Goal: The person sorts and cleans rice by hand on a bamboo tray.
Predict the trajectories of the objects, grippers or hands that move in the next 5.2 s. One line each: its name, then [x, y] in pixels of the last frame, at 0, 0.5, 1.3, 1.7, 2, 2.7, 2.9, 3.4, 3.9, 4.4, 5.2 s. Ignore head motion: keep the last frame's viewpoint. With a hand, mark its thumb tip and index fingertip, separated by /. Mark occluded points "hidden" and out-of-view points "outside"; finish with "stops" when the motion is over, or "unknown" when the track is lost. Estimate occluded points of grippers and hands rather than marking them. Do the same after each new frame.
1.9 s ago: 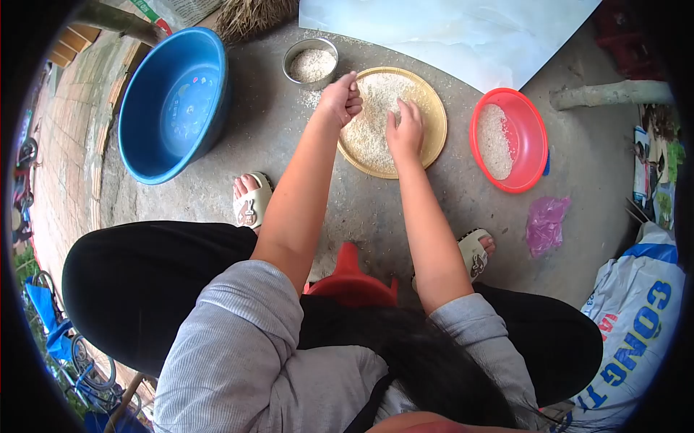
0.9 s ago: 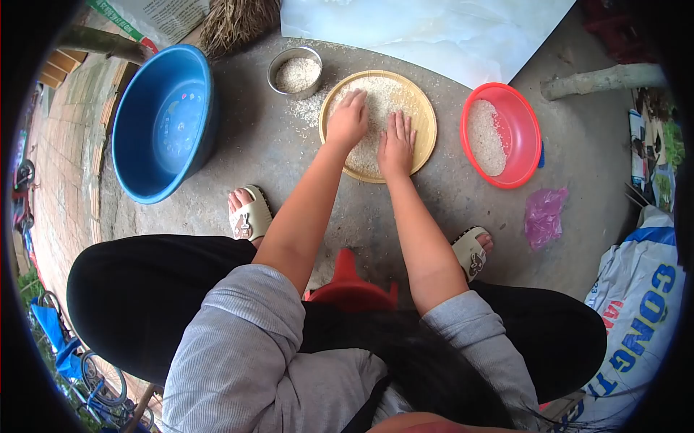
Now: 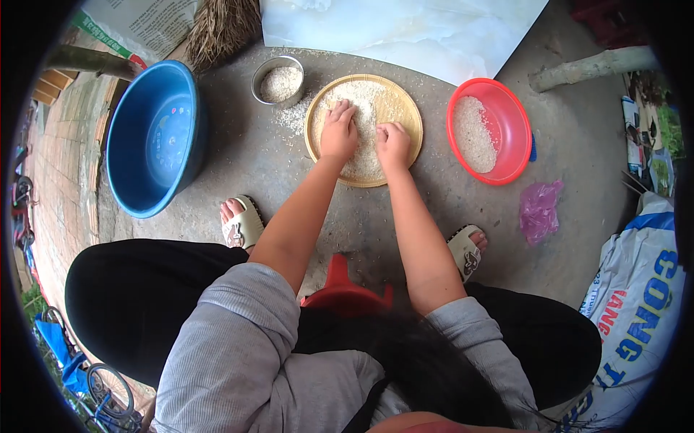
left hand: [351, 120]/[354, 105] [317, 96]/[323, 103] [242, 43]/[250, 38] [351, 112]/[348, 94] [362, 128]/[364, 122] [382, 122]/[381, 60] [337, 94]/[335, 62] [361, 134]/[360, 129] [365, 137]/[369, 124] [359, 115]/[365, 98] [365, 130]/[361, 107]
right hand: [383, 132]/[380, 125] [337, 113]/[341, 94] [370, 124]/[389, 109] [374, 125]/[389, 110] [382, 122]/[385, 114] [388, 111]/[365, 103] [391, 117]/[377, 117] [417, 132]/[389, 128] [393, 127]/[381, 136] [393, 126]/[384, 130] [410, 127]/[402, 137]

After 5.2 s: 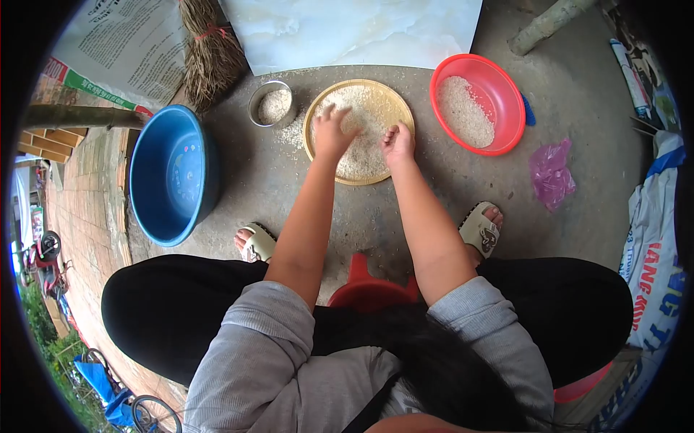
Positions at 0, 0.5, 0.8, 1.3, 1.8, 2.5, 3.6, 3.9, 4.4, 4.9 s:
left hand: [356, 130]/[348, 110] [355, 128]/[352, 112] [338, 147]/[332, 133] [350, 120]/[348, 114] [359, 157]/[359, 149] [361, 143]/[359, 127] [363, 149]/[361, 139] [369, 123]/[371, 121] [341, 116]/[356, 113] [309, 109]/[315, 119]
right hand: [399, 119]/[393, 129] [387, 117]/[371, 123] [385, 120]/[372, 126] [385, 120]/[371, 125] [387, 121]/[377, 126] [385, 123]/[386, 132] [387, 114]/[388, 133] [380, 112]/[371, 123] [352, 117]/[343, 122] [363, 106]/[364, 105]

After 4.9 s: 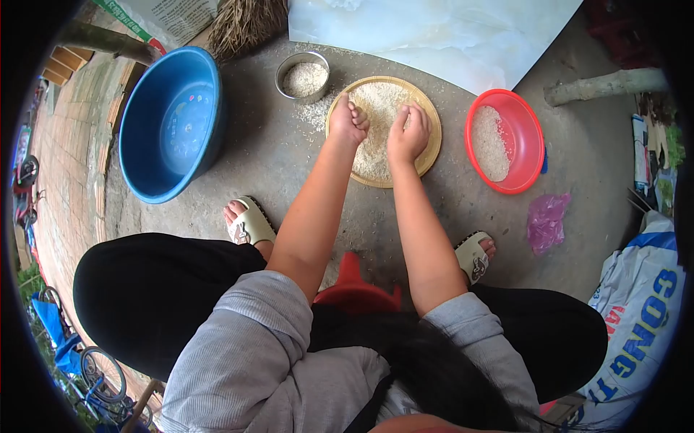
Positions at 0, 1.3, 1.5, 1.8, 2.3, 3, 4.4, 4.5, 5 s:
left hand: [345, 94]/[350, 107] [361, 96]/[360, 91] [363, 104]/[362, 94] [371, 135]/[372, 131] [375, 86]/[362, 82] [384, 124]/[381, 115] [389, 168]/[390, 162] [379, 141]/[377, 139] [377, 157]/[383, 144]
right hand: [406, 111]/[405, 109] [396, 123]/[413, 109] [397, 124]/[413, 110] [405, 122]/[412, 113] [412, 104]/[397, 100] [409, 124]/[394, 126] [429, 130]/[419, 133] stops

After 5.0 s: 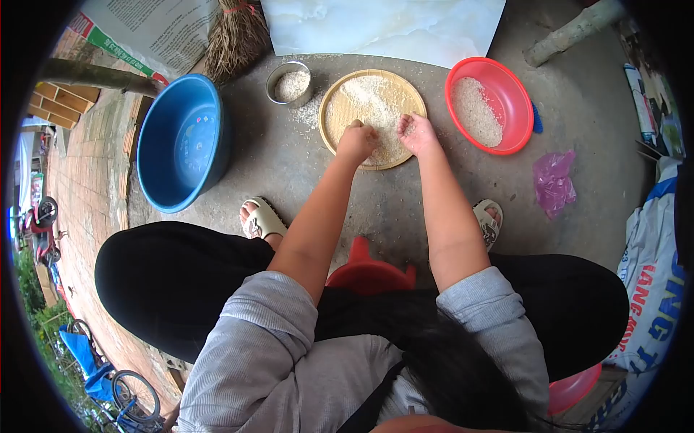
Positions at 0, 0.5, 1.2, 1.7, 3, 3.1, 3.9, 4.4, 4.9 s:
left hand: [368, 141]/[371, 129] [379, 120]/[386, 109] [391, 106]/[389, 105] [354, 88]/[370, 86] [345, 86]/[344, 81] [353, 105]/[351, 93] [352, 108]/[352, 96] [342, 91]/[354, 89] [389, 97]/[385, 89]
right hand: [412, 112]/[402, 116] [416, 108]/[414, 118] [410, 101]/[399, 108] [351, 88]/[353, 85] [381, 105]/[387, 91] [376, 108]/[376, 96] [387, 125]/[380, 117] [361, 92]/[361, 84] [398, 98]/[395, 110]

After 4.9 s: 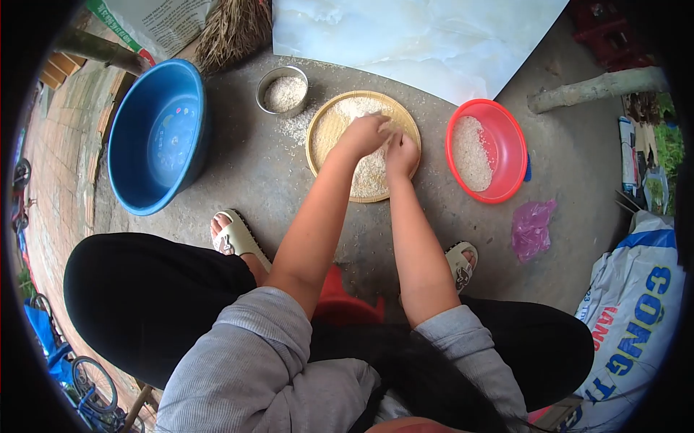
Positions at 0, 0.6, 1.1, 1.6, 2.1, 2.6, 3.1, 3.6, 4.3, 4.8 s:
left hand: [390, 130]/[387, 119] [367, 117]/[368, 111] [382, 134]/[384, 127] [330, 131]/[348, 127] [313, 117]/[317, 134] [288, 80]/[288, 79] [341, 129]/[344, 117] [353, 164]/[354, 160] [342, 118]/[362, 113] [277, 82]/[297, 86]
right hand: [398, 130]/[391, 142] [386, 142]/[389, 155] [400, 124]/[381, 123] [339, 142]/[338, 142] [379, 143]/[404, 130] [378, 143]/[403, 132] [380, 144]/[403, 133] [388, 145]/[401, 134] [345, 125]/[347, 126] [374, 144]/[392, 126]

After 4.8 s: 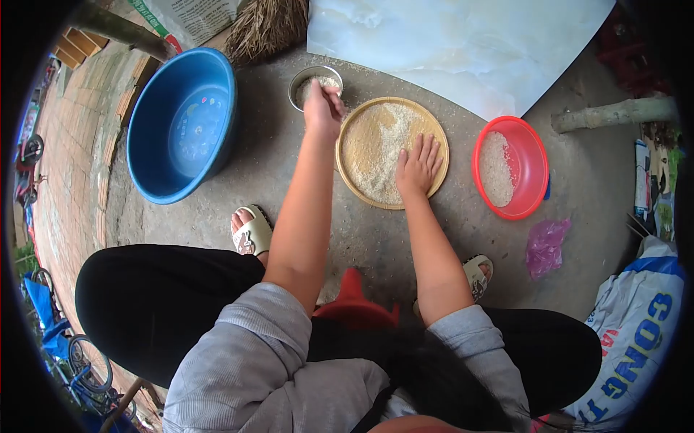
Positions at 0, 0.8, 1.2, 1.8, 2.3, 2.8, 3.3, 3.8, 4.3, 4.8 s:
round woven bamboo tray: [391, 153] [399, 160] [484, 90] [455, 108] [495, 120] [497, 125] [459, 103] [496, 112] [482, 105] [462, 92]
left hand: [313, 82]/[334, 88] [351, 128]/[343, 131] [436, 6]/[408, 9] outside/[376, 18] [434, 19]/[416, 34] [431, 25]/[415, 42] [383, 9]/[375, 30] [434, 29]/[413, 34] [422, 34]/[391, 37] [394, 17]/[379, 26]
right hand: [404, 152]/[423, 136] [457, 162]/[458, 165] [565, 118]/[545, 124] [583, 152]/[558, 173] [581, 137]/[555, 136] [578, 131]/[554, 133] [565, 126]/[548, 124] [566, 122]/[554, 123] [567, 123]/[562, 127] [555, 140]/[551, 136]

